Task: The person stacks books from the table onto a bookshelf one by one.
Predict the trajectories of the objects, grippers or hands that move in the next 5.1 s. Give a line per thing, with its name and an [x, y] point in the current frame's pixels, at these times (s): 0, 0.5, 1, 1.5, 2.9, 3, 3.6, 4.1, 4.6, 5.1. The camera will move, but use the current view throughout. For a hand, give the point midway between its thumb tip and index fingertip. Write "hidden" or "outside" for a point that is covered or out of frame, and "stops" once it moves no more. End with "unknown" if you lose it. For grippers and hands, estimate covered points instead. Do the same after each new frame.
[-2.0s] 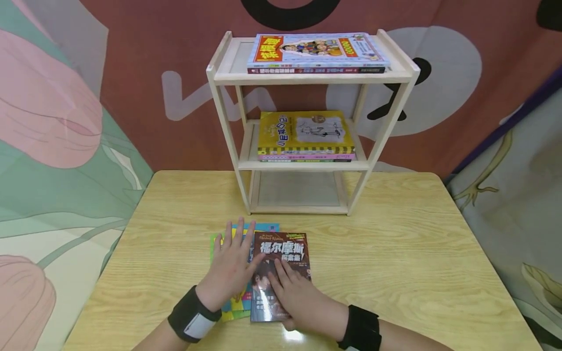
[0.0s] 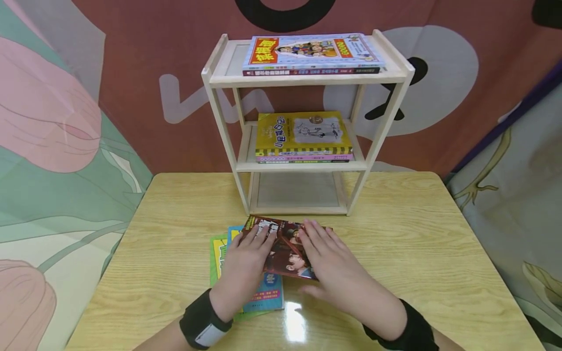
dark brown book: [285, 248] [284, 242] [301, 190] [306, 160] [301, 139] [301, 137] [299, 129] [299, 128] [302, 129] [304, 128]
left hand: [272, 248] [277, 243] [283, 193] [292, 161] [296, 154] [294, 151] [292, 143] [290, 138] [255, 121] [261, 119]
right hand: [301, 263] [310, 248] [323, 193] [326, 160] [313, 154] [312, 151] unknown

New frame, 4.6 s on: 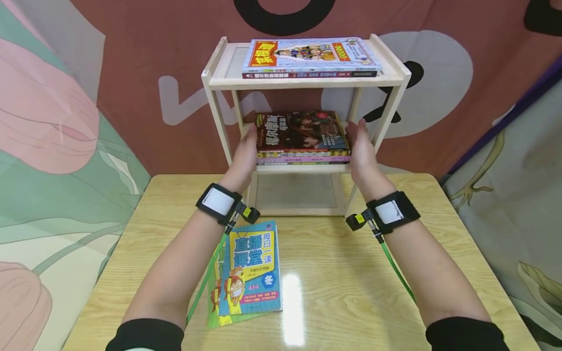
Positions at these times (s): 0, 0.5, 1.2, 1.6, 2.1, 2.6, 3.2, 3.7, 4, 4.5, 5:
blue book: [250, 266] [250, 266] [250, 266] [250, 266] [250, 266] [250, 266] [250, 266] [251, 269] [253, 273] [264, 277] [269, 270]
left hand: [254, 123] [260, 121] [254, 124] [253, 169] [254, 230] [239, 243] [239, 246] [242, 247] [242, 246] [238, 247] [239, 256]
right hand: [359, 118] [349, 120] [357, 123] [339, 158] [313, 206] [267, 272] [243, 303] [247, 301] [252, 305] [264, 301] [275, 282]

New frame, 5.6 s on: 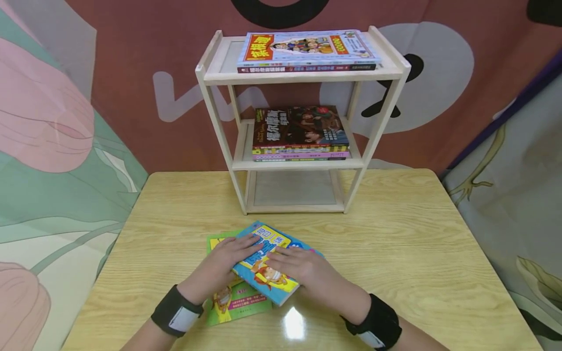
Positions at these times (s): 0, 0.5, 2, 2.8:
blue book: [276, 260] [275, 256] [284, 231] [305, 160]
left hand: [260, 258] [256, 250] [271, 233] [285, 166]
right hand: [277, 270] [283, 269] [309, 235] [337, 165]

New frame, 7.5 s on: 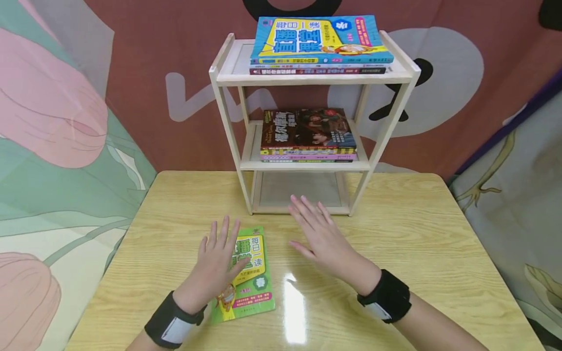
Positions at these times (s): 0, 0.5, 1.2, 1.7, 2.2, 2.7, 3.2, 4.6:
green book: [241, 274] [241, 274] [246, 274] [258, 272] [274, 262] [274, 262] [276, 259] [314, 158]
left hand: [247, 241] [243, 257] [245, 267] [253, 281] [269, 300] [268, 297] [267, 277] [289, 166]
right hand: [292, 225] [264, 275] [261, 296] [280, 281] [293, 272] [296, 277] [296, 266] [349, 160]

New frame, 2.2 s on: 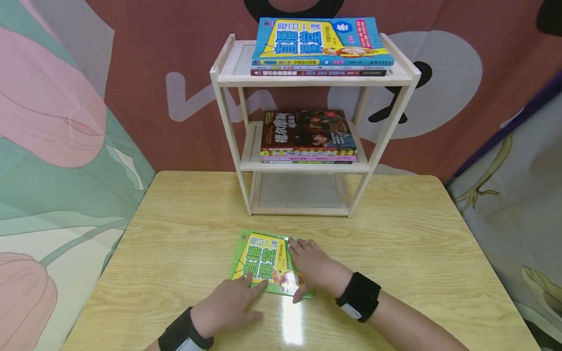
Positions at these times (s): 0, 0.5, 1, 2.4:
green book: [273, 263] [274, 263] [275, 260] [316, 159]
left hand: [268, 301] [267, 298] [267, 278] [290, 167]
right hand: [292, 273] [295, 279] [295, 267] [350, 162]

